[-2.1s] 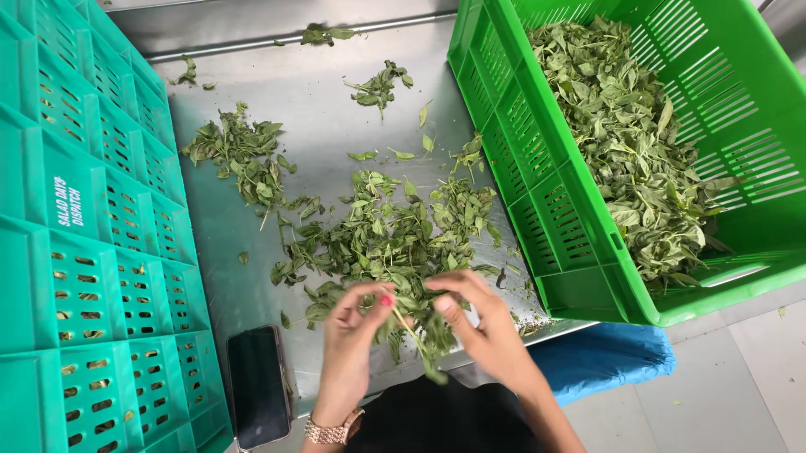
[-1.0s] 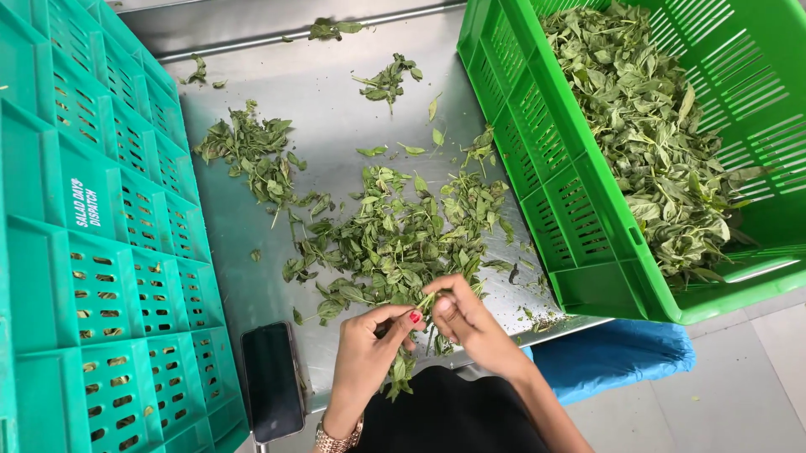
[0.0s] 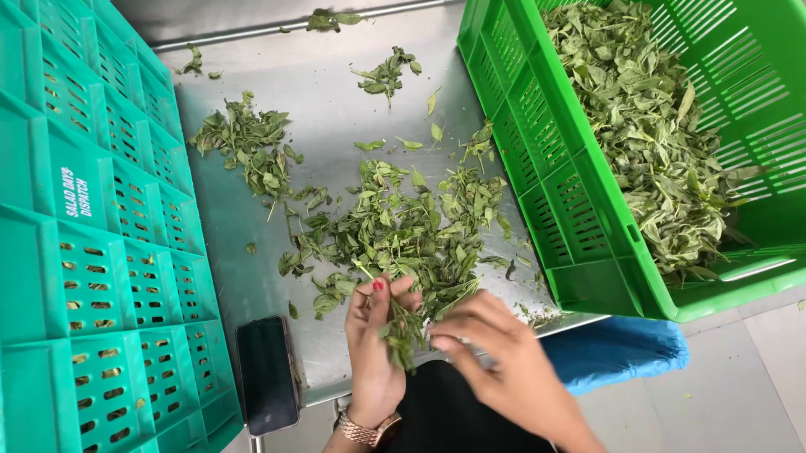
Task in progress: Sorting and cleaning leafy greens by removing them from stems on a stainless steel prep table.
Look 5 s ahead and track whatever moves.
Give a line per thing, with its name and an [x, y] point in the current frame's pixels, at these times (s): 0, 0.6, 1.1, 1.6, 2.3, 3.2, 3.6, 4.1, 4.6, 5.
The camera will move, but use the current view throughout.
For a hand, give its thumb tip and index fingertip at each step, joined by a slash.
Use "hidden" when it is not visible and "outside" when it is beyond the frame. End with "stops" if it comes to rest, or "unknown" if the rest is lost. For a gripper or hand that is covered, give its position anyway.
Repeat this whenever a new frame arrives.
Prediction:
leafy basil sprig with pale stem: [398, 325] [400, 331] [411, 321] [369, 296] [401, 326] [420, 338] [417, 355] [425, 353] [448, 373] [405, 316]
left hand: [379, 289]/[391, 286] [375, 286]/[384, 288] [385, 284]/[393, 285] [358, 284]/[365, 270] [376, 297]/[386, 300] [406, 301]/[427, 300] [413, 300]/[425, 314] [411, 300]/[421, 308] [430, 346]/[437, 321] [395, 290]/[406, 301]
right hand: [450, 344]/[440, 329] [415, 354]/[419, 335] [465, 356]/[468, 346] [570, 369]/[575, 344] [462, 341]/[454, 320] [480, 332]/[462, 317] [420, 344]/[409, 329] [444, 345]/[432, 337] [445, 352]/[446, 351] [484, 375]/[484, 391]

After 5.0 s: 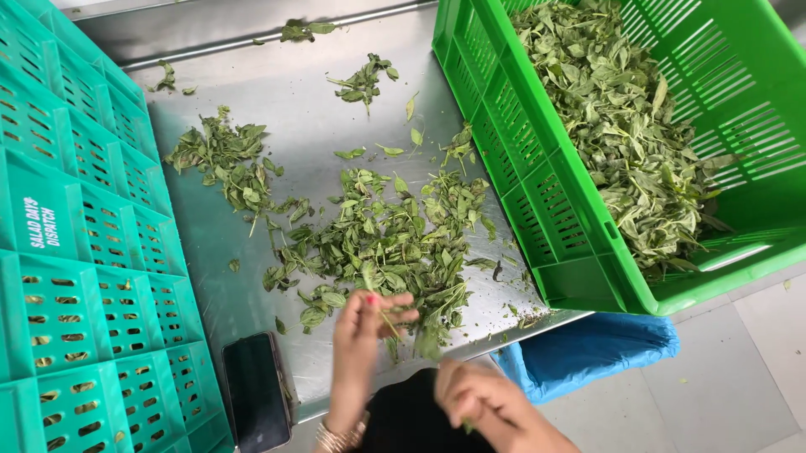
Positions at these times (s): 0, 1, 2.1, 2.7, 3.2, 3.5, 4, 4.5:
leafy basil sprig with pale stem: [390, 326] [405, 324] hidden [555, 362] hidden hidden hidden hidden
small basil sprig: hidden hidden hidden hidden hidden [467, 302] [472, 308] [475, 329]
left hand: [378, 300]/[390, 310] [390, 302]/[406, 316] [417, 329]/[428, 338] [457, 308]/[461, 303] [466, 297]/[460, 288] [452, 298]/[454, 292] [472, 322]/[470, 301] [481, 330]/[479, 322]
right hand: [470, 383]/[471, 399] [418, 372]/[418, 343] [624, 237]/[706, 183] [573, 378]/[581, 378] [575, 372]/[570, 353] [528, 339]/[527, 329] [486, 312]/[486, 300] [502, 296]/[488, 297]

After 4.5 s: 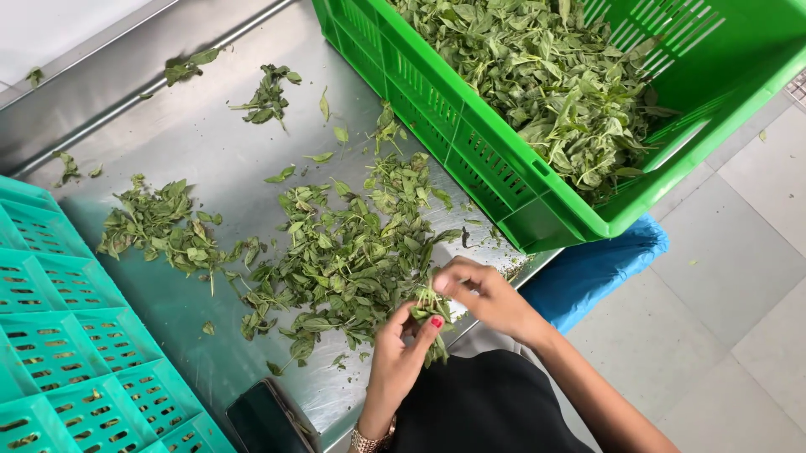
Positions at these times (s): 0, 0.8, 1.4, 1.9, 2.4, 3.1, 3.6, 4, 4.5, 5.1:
small basil sprig: [431, 321] [418, 343] [419, 326] [458, 323] [517, 386] hidden hidden hidden hidden hidden
basil sprig with flower tip: hidden hidden hidden hidden hidden [409, 339] [408, 344] [400, 353] [410, 363] [388, 344]
left hand: [437, 320]/[437, 309] [419, 329]/[440, 320] [415, 319]/[417, 308] [422, 320]/[423, 309] [338, 306]/[338, 303] [397, 317]/[401, 314] [392, 318]/[394, 307] [401, 325]/[403, 311] [420, 341]/[418, 334] [389, 332]/[392, 316]
right hand: [443, 282]/[434, 285] [458, 307]/[449, 294] [458, 277]/[446, 283] [446, 320]/[460, 333] [470, 373]/[475, 390] [410, 331]/[397, 305] [402, 326]/[405, 316] [413, 327]/[407, 324] [466, 271]/[449, 272] [445, 336]/[435, 324]

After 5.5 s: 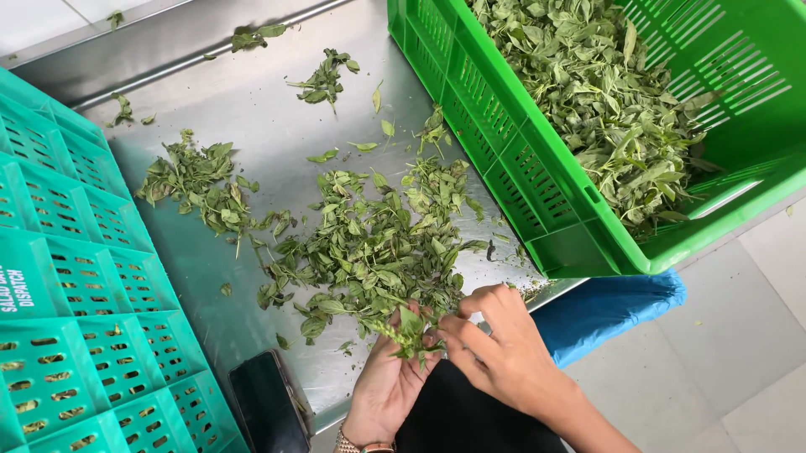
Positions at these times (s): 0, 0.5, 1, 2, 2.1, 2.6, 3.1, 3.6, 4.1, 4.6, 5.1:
basil sprig with flower tip: [408, 333] [385, 310] [445, 353] [458, 363] [461, 362] [467, 339] [435, 353] [444, 351] [430, 336] [438, 357] [432, 345]
single basil leaf: hidden hidden hidden hidden hidden hidden [473, 332] [469, 332] [475, 333] [464, 336] [457, 347]
left hand: [407, 320]/[414, 306] [364, 300]/[365, 298] [431, 332]/[431, 324] [439, 330]/[447, 327] [440, 329]/[447, 325] [435, 342]/[443, 317] [444, 353]/[451, 346] [449, 346]/[453, 324] [442, 342]/[440, 328] [450, 342]/[449, 325] [442, 342]/[438, 329]
right hand: [444, 341]/[446, 325] [517, 366]/[514, 354] [450, 346]/[450, 338] [452, 334]/[457, 352] [454, 336]/[452, 346] [454, 329]/[466, 345] [461, 308]/[454, 324] [463, 316]/[452, 322] [474, 302]/[470, 317] [466, 316]/[456, 319] [459, 316]/[453, 328]

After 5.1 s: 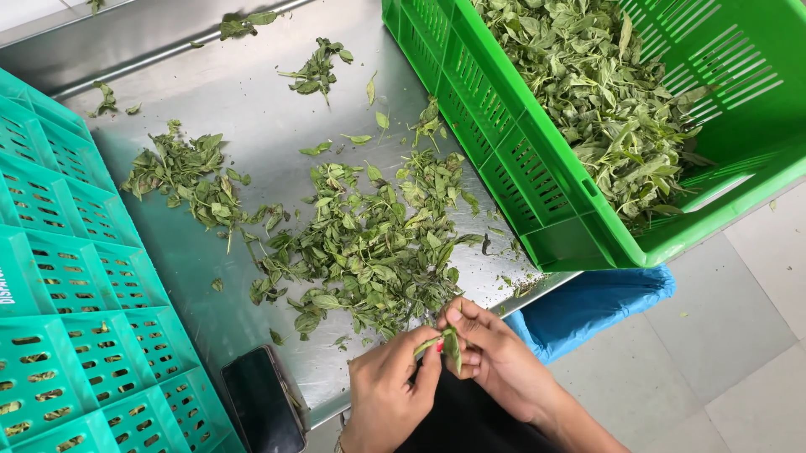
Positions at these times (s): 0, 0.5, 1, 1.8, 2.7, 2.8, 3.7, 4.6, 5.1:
basil sprig with flower tip: [426, 347] [362, 371] [409, 385] [409, 365] [429, 329] [432, 336] [432, 347] [403, 350] [404, 340]
single basil leaf: [451, 349] [613, 272] hidden hidden hidden hidden hidden hidden hidden
left hand: [435, 344]/[432, 331] [368, 326]/[370, 312] [422, 340]/[432, 344] [387, 314]/[407, 319] [420, 337]/[425, 313] [422, 339]/[429, 315] [423, 345]/[432, 327] [401, 349]/[412, 336] [406, 337]/[419, 335]
right hand: [453, 316]/[446, 328] [643, 275]/[645, 279] [446, 349]/[441, 328] [430, 376]/[407, 359] [442, 344]/[435, 335] [437, 347]/[435, 338] [442, 349]/[442, 352] [461, 316]/[455, 298] [423, 350]/[413, 356]

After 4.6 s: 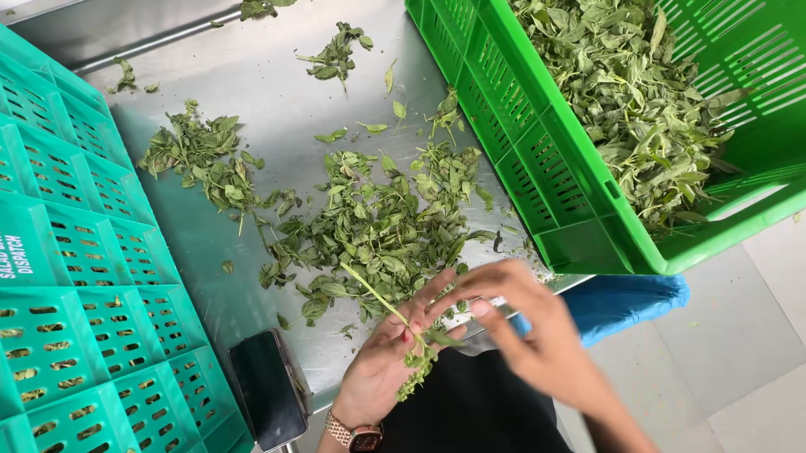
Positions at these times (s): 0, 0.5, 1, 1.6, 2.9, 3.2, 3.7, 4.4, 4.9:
basil sprig with flower tip: [413, 340] [414, 330] [410, 324] [405, 321] [484, 288] [563, 324] hidden hidden hidden
broad-leaved basil sprig: hidden hidden hidden hidden hidden hidden [381, 254] [421, 286] [417, 297]
left hand: [412, 338]/[422, 326] [416, 327]/[429, 326] [411, 318]/[414, 319] [406, 310]/[415, 320] [441, 346]/[450, 338] [384, 303]/[385, 293] [385, 268]/[394, 251] [385, 279]/[390, 275] [395, 312]/[403, 281]
right hand: [473, 309]/[468, 291] [432, 341]/[421, 347] [428, 338]/[429, 337] [422, 351]/[422, 340] [476, 307]/[471, 309] [562, 323]/[563, 315] [548, 331]/[552, 315] [428, 305]/[434, 268] [438, 291]/[437, 273]

